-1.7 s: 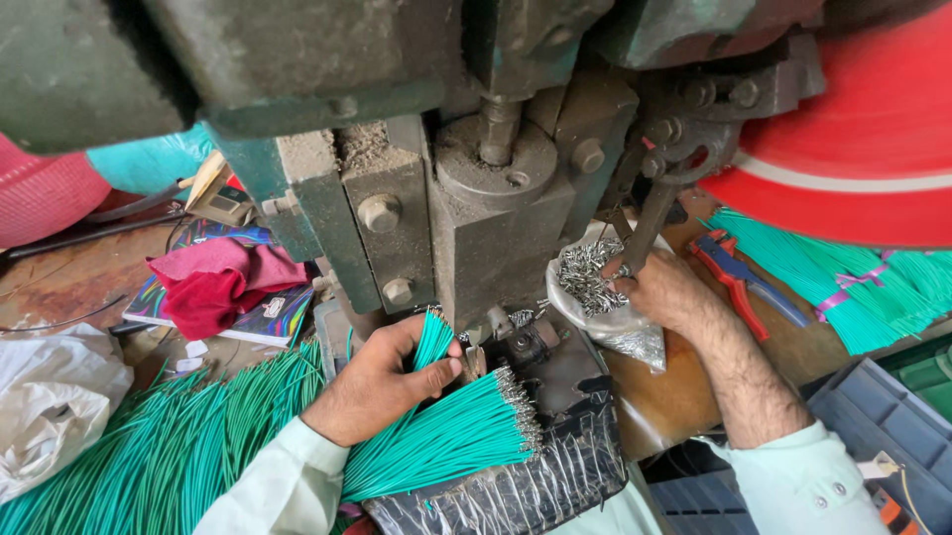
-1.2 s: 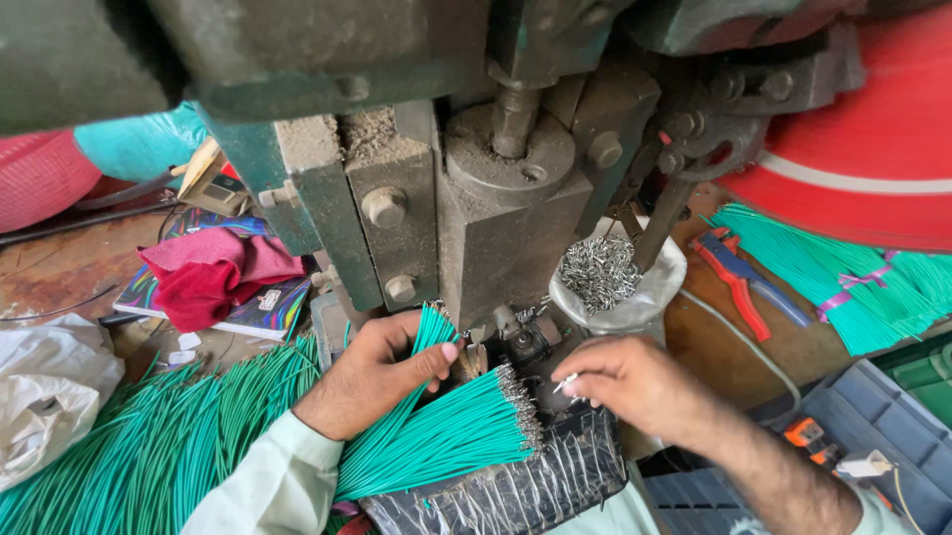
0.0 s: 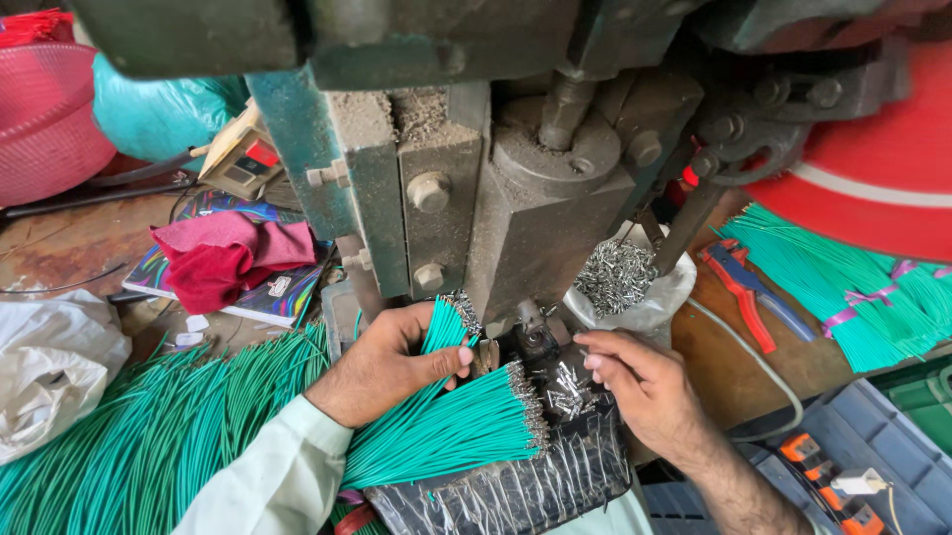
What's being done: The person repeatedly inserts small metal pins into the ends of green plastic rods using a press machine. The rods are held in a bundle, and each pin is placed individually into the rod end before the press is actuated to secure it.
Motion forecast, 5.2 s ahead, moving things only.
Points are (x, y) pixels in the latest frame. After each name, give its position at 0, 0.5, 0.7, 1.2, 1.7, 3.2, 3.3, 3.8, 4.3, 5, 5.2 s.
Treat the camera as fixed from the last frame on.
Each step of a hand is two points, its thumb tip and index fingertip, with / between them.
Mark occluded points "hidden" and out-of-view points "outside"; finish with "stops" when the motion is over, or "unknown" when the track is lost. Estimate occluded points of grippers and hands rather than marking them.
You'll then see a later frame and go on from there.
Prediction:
right hand: (597, 363)/(584, 349) (514, 339)/(508, 339) (505, 342)/(507, 345) (533, 368)/(528, 359) (558, 339)/(546, 333) (583, 374)/(580, 364) (582, 377)/(586, 375) (517, 339)/(511, 335) (509, 350)/(506, 343) (564, 342)/(554, 334) (521, 344)/(512, 335)

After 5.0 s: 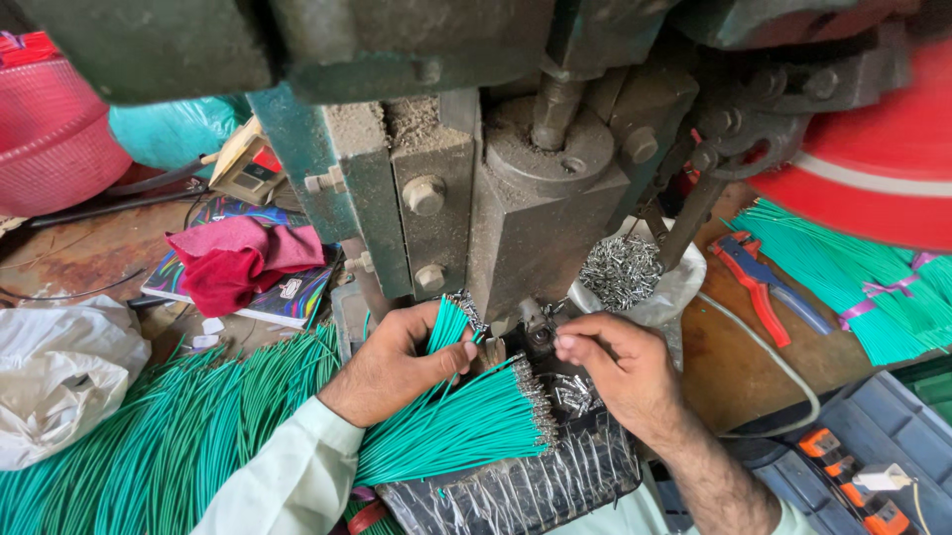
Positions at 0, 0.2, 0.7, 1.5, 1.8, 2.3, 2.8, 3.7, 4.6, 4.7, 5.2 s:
right hand: (569, 339)/(560, 331) (527, 341)/(517, 333) (513, 340)/(510, 333) (572, 356)/(568, 347) (528, 342)/(518, 330) (512, 343)/(510, 338) (569, 395)/(563, 385) (514, 335)/(510, 334) (539, 341)/(529, 333) (525, 340)/(517, 333) (512, 340)/(511, 336)

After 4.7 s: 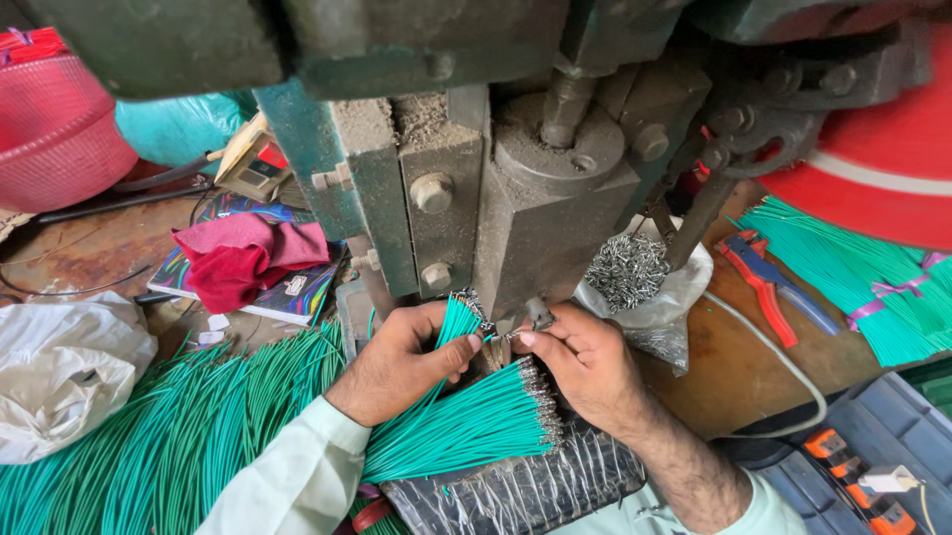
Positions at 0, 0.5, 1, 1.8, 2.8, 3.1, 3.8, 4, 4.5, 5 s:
left hand: (475, 344)/(473, 353) (479, 344)/(475, 354) (477, 345)/(478, 349) (475, 344)/(472, 356) (477, 348)/(476, 352) (474, 345)/(474, 351) (485, 365)/(480, 353) (476, 351)/(482, 352) (483, 357)/(485, 333) (484, 354)/(486, 348)
right hand: (529, 341)/(522, 334) (516, 340)/(515, 336) (594, 385)/(591, 370) (517, 338)/(518, 339) (563, 338)/(554, 333) (524, 337)/(520, 337) (576, 378)/(564, 368) (586, 395)/(584, 382) (531, 339)/(526, 330) (517, 339)/(517, 338)

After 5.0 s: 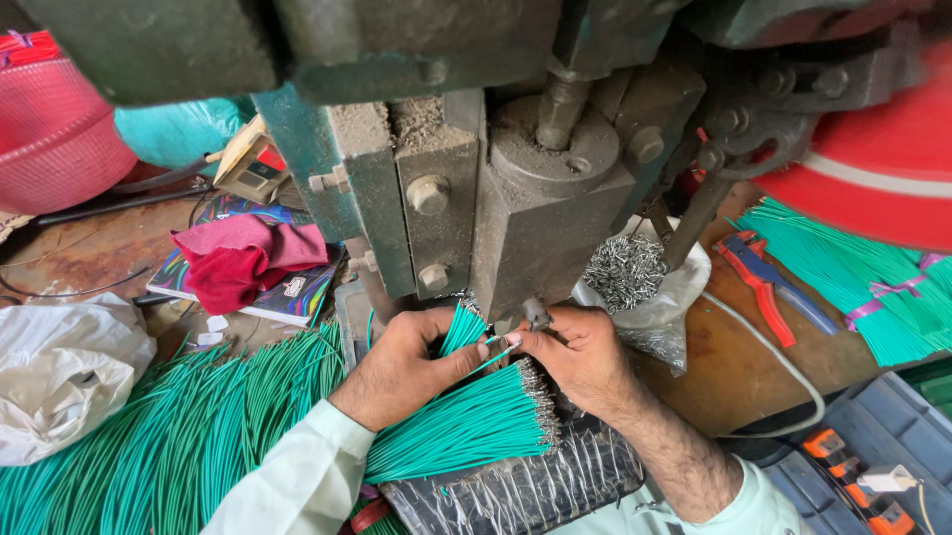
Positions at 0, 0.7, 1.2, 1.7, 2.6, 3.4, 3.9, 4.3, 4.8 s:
left hand: (483, 355)/(484, 349) (494, 379)/(486, 343) (481, 353)/(476, 352) (477, 352)/(472, 361) (476, 347)/(482, 347) (480, 340)/(473, 353) (482, 380)/(480, 362) (482, 371)/(482, 360) (478, 356)/(480, 354)
right hand: (516, 339)/(516, 338) (564, 378)/(560, 366) (560, 337)/(551, 332) (516, 339)/(521, 343) (572, 380)/(573, 364) (517, 333)/(518, 332) (584, 363)/(570, 354) (599, 383)/(599, 372) (532, 340)/(524, 328)

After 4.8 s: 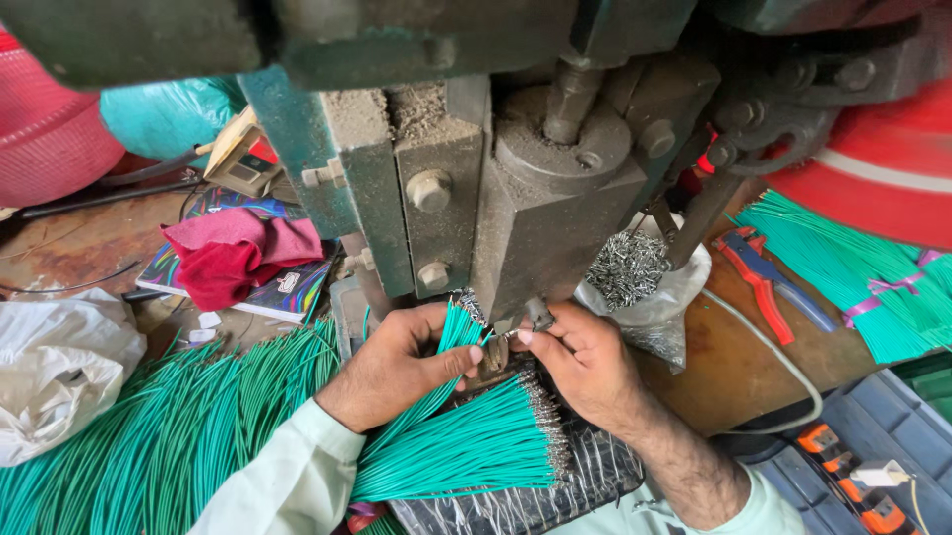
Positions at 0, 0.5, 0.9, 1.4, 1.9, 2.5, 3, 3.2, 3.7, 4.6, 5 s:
right hand: (533, 341)/(524, 329) (518, 335)/(522, 337) (514, 337)/(514, 339) (536, 356)/(526, 348) (583, 349)/(568, 334) (519, 338)/(518, 337) (525, 355)/(518, 345) (578, 372)/(569, 363) (552, 335)/(545, 326) (522, 351)/(515, 343) (588, 394)/(589, 385)

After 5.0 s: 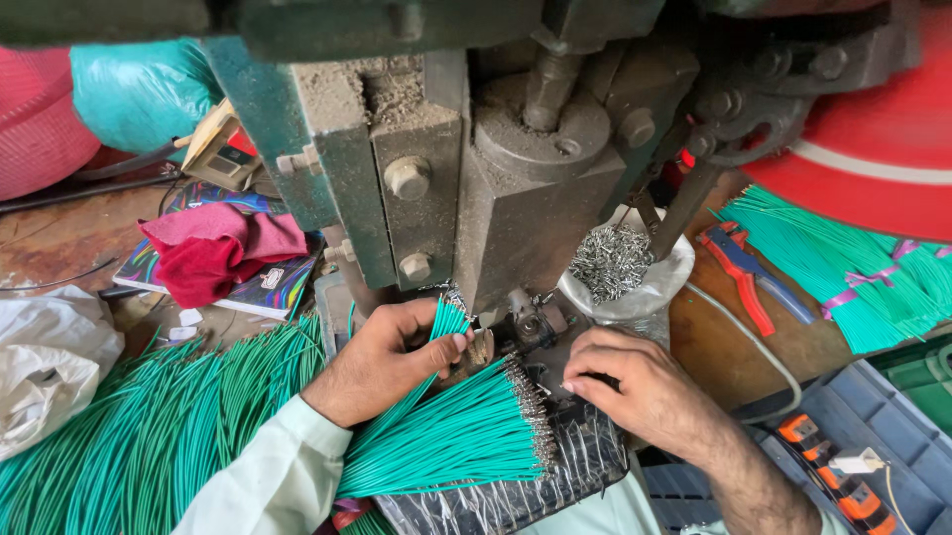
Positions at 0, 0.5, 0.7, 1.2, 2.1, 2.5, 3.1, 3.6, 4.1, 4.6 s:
right hand: (572, 384)/(573, 376) (532, 326)/(522, 320) (505, 328)/(503, 330) (503, 341)/(499, 334) (512, 328)/(507, 322) (503, 327)/(500, 325) (562, 360)/(559, 352) (506, 330)/(503, 327) (503, 337)/(496, 329) (572, 383)/(573, 374)

